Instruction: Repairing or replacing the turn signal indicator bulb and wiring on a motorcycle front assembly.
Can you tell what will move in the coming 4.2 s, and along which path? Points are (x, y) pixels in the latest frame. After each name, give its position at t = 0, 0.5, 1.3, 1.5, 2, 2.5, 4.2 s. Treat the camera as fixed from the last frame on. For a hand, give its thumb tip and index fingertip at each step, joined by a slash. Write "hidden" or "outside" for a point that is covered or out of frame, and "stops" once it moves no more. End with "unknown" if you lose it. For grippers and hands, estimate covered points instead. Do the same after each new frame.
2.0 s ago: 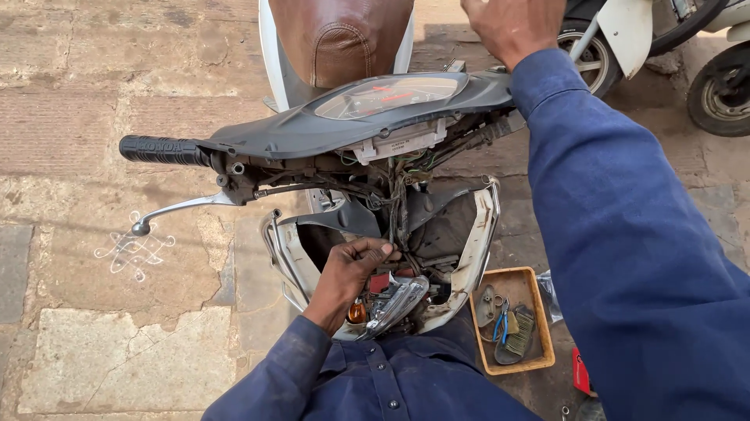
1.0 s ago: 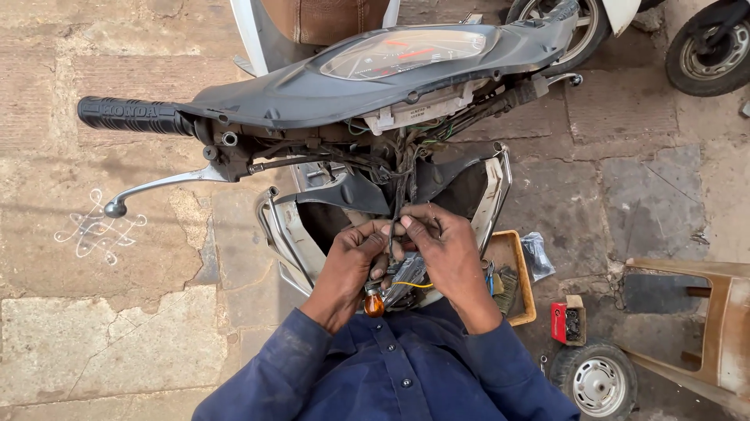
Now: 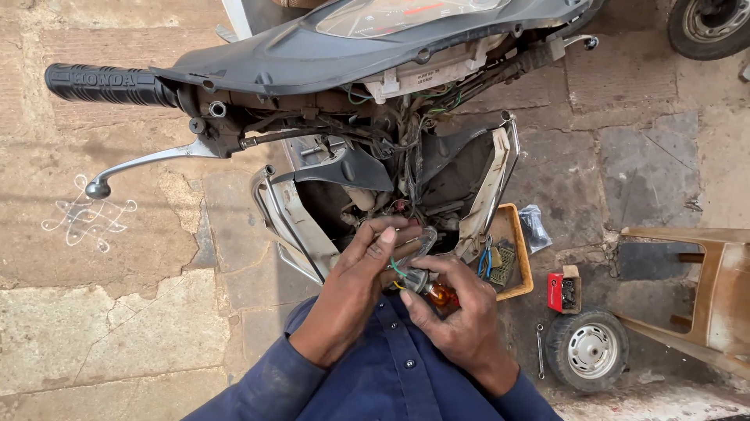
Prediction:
amber indicator bulb with socket and wire lead: (429, 288) (426, 286) (414, 282) (407, 285) (403, 301) (365, 303) (355, 295)
test probe with yellow wire: (400, 287) (405, 297) (413, 311) (415, 314) hidden hidden hidden
left hand: (385, 229)/(411, 225) (398, 289)/(394, 306) (386, 266)/(381, 271) (392, 277)/(389, 276) (337, 225)/(329, 211) (366, 245)/(393, 266) (338, 216)/(363, 222)
right hand: (397, 301)/(412, 264) (410, 306)/(422, 264) (398, 304)/(412, 263) (410, 296)/(414, 282) (385, 319)/(391, 282) (409, 231)/(394, 219) (547, 7)/(555, 5)

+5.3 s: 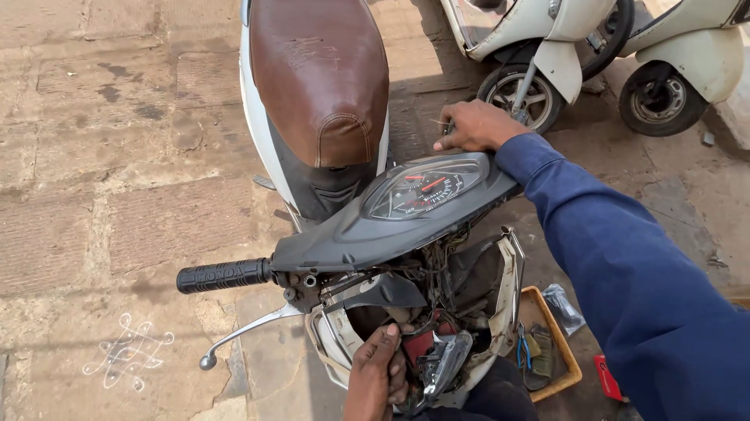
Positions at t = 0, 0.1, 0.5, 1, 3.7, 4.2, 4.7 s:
amber indicator bulb with socket and wire lead: (404, 403) (406, 420) outside (331, 365) hidden hidden hidden
test probe with yellow wire: (446, 125) (451, 135) (455, 150) (468, 199) hidden hidden hidden
scooter handlebar with grey speedometer cover: (404, 213) (409, 223) (410, 236) (388, 203) stops
left hand: (390, 326)/(412, 331) (391, 340)/(412, 346) (391, 403)/outside (343, 300)/(372, 268) (322, 135)/(322, 148) (319, 138)/(318, 149) (219, 193)/(227, 192)
right hand: (436, 151)/(448, 126) (440, 162)/(450, 144) (459, 154)/(471, 157) (408, 172)/(440, 168) unknown

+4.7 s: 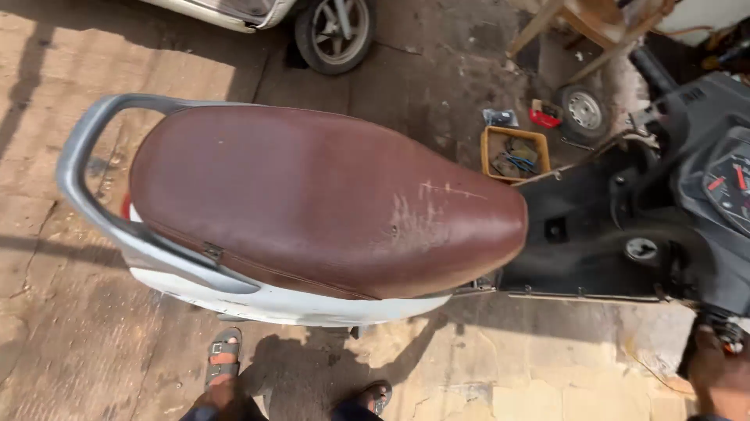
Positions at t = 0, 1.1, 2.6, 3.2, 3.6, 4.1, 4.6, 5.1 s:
amber indicator bulb with socket and wire lead: hidden outside (700, 149) (686, 169) (688, 164) (695, 165) (700, 162) (703, 155)
test probe with yellow wire: hidden outside hidden (676, 139) (665, 138) (656, 134) (657, 131) (658, 122)
scooter handlebar with grey speedometer cover: (724, 205) (717, 152) (749, 110) stops
left hand: (258, 393)/(252, 382) outside (677, 139)/(651, 138) (681, 158)/(640, 158) (670, 161)/(645, 162) (671, 159)/(664, 156) (681, 153)/(672, 150) (687, 151)/(678, 146)
right hand: (685, 316)/(710, 319) outside (693, 157)/(659, 153) (673, 136)/(647, 142) (666, 151)/(642, 158) (666, 150)/(640, 158) (664, 147)/(645, 154) (661, 144)/(644, 151)

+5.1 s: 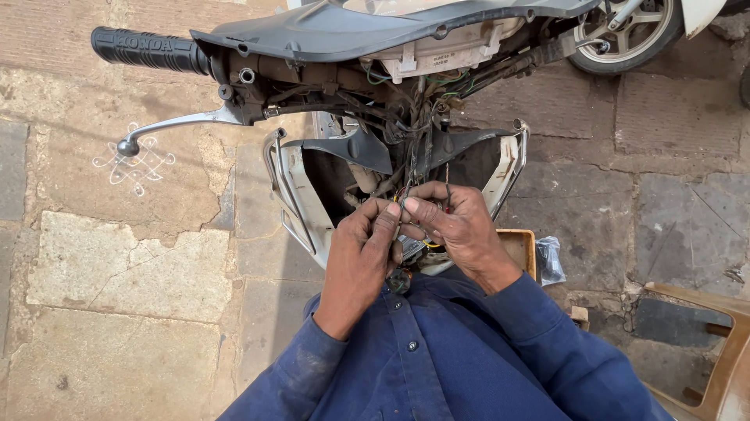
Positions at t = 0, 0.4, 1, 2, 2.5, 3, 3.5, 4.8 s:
amber indicator bulb with socket and wire lead: (400, 281) (400, 284) (393, 283) (403, 296) (401, 282) (399, 270) (417, 273) hidden
test probe with yellow wire: (445, 210) (445, 209) (473, 181) (545, 145) (475, 219) (457, 226) (451, 230) (431, 235)
left hand: (393, 205)/(408, 224) (397, 206)/(412, 226) (390, 201)/(409, 221) (392, 203)/(405, 226) (418, 226)/(424, 229) (423, 235)/(420, 221) (424, 249)/(420, 234) (414, 173)/(409, 168)
right hand: (410, 203)/(405, 207) (413, 205)/(406, 207) (450, 164)/(440, 170) (516, 129)/(517, 141) (442, 203)/(442, 208) (432, 217)/(426, 210) (440, 216)/(429, 214) (406, 240)/(408, 235)

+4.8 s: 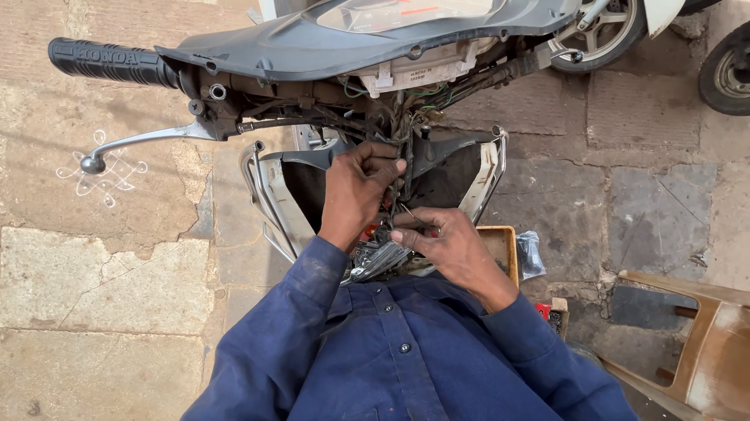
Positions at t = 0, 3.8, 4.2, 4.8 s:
right hand: (395, 230)/(397, 225) outside outside outside

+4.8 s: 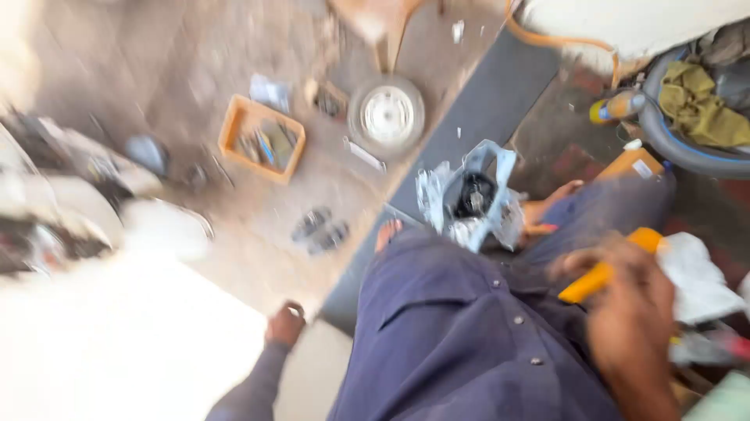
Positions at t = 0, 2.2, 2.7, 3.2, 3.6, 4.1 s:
yellow utility knife: (609, 267) hidden hidden hidden outside outside
left hand: (298, 325)/(291, 321) (121, 358)/(127, 357) (112, 402)/(116, 400) outside outside outside

